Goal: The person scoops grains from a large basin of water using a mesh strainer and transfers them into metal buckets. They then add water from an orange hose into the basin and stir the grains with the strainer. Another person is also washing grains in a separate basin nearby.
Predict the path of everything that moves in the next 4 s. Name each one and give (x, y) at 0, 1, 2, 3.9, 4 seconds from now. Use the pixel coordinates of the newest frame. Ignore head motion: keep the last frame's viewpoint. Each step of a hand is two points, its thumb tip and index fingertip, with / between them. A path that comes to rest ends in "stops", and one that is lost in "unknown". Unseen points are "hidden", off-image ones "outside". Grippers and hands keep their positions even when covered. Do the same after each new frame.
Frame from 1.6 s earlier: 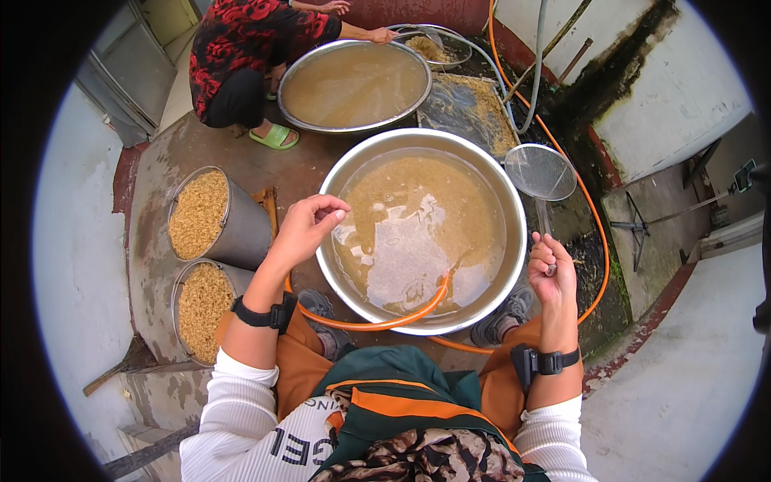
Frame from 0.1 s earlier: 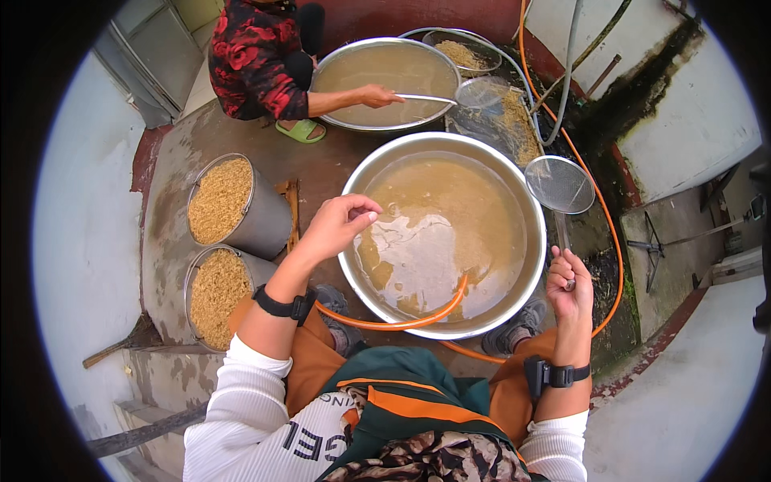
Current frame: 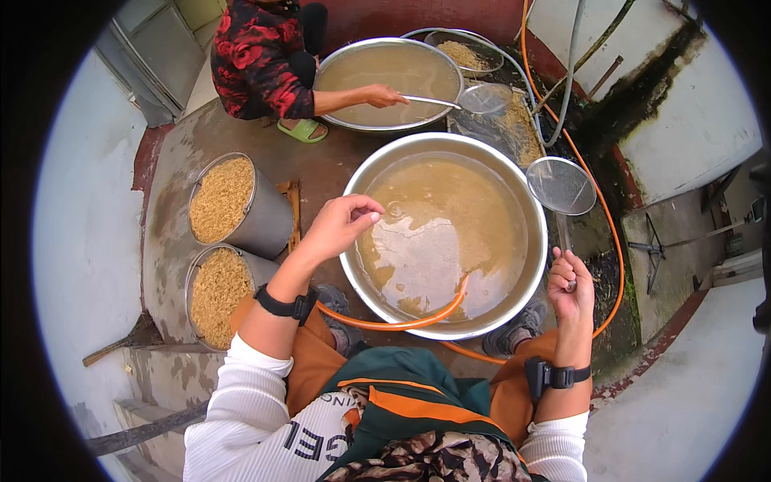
orange hose: (404, 325) (404, 325) (460, 340) (435, 320) (435, 320)
metal mesh strainer: (561, 196) (578, 200) (577, 213) stops
left hand: (376, 217)/(379, 213) (350, 267)/(342, 265) (423, 345)/(431, 330) (397, 319)/(401, 311) (397, 319)/(401, 311)
right hand: (569, 251)/(559, 249) (589, 265)/(578, 259) (587, 270)/(574, 264) stops

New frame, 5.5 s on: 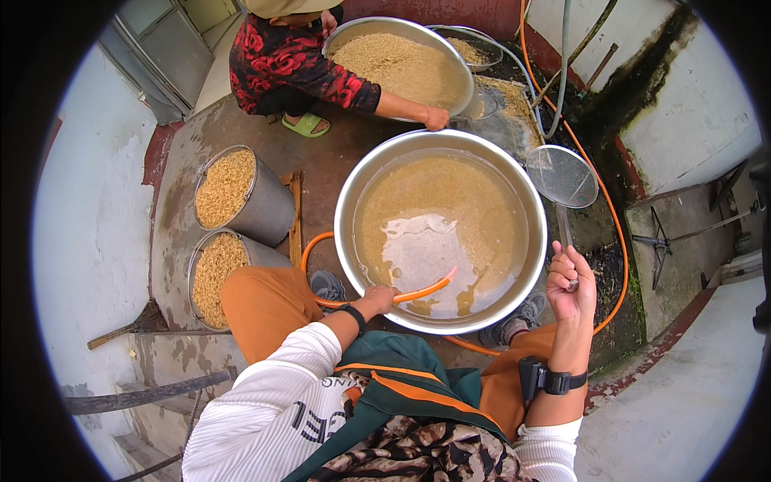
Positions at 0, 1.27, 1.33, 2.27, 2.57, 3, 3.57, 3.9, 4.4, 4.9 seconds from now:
orange hose: (412, 295) (406, 267) (405, 257) (353, 115) (332, 102) (325, 104) (327, 101) stops
metal mesh strainer: (561, 189) (559, 188) (558, 188) (524, 182) (489, 177) (478, 176) (475, 178) stops
left hand: (390, 307)/(396, 296) (398, 276)/(393, 270) (396, 266)/(393, 262) (338, 127)/(345, 127) (328, 116)/(333, 112) (320, 116)/(324, 110) stops
right hand: (572, 248)/(559, 242) (572, 246)/(558, 241) (571, 246)/(558, 242) (534, 238)/(528, 236) (508, 239)/(501, 237) (499, 237)/(491, 235) stops

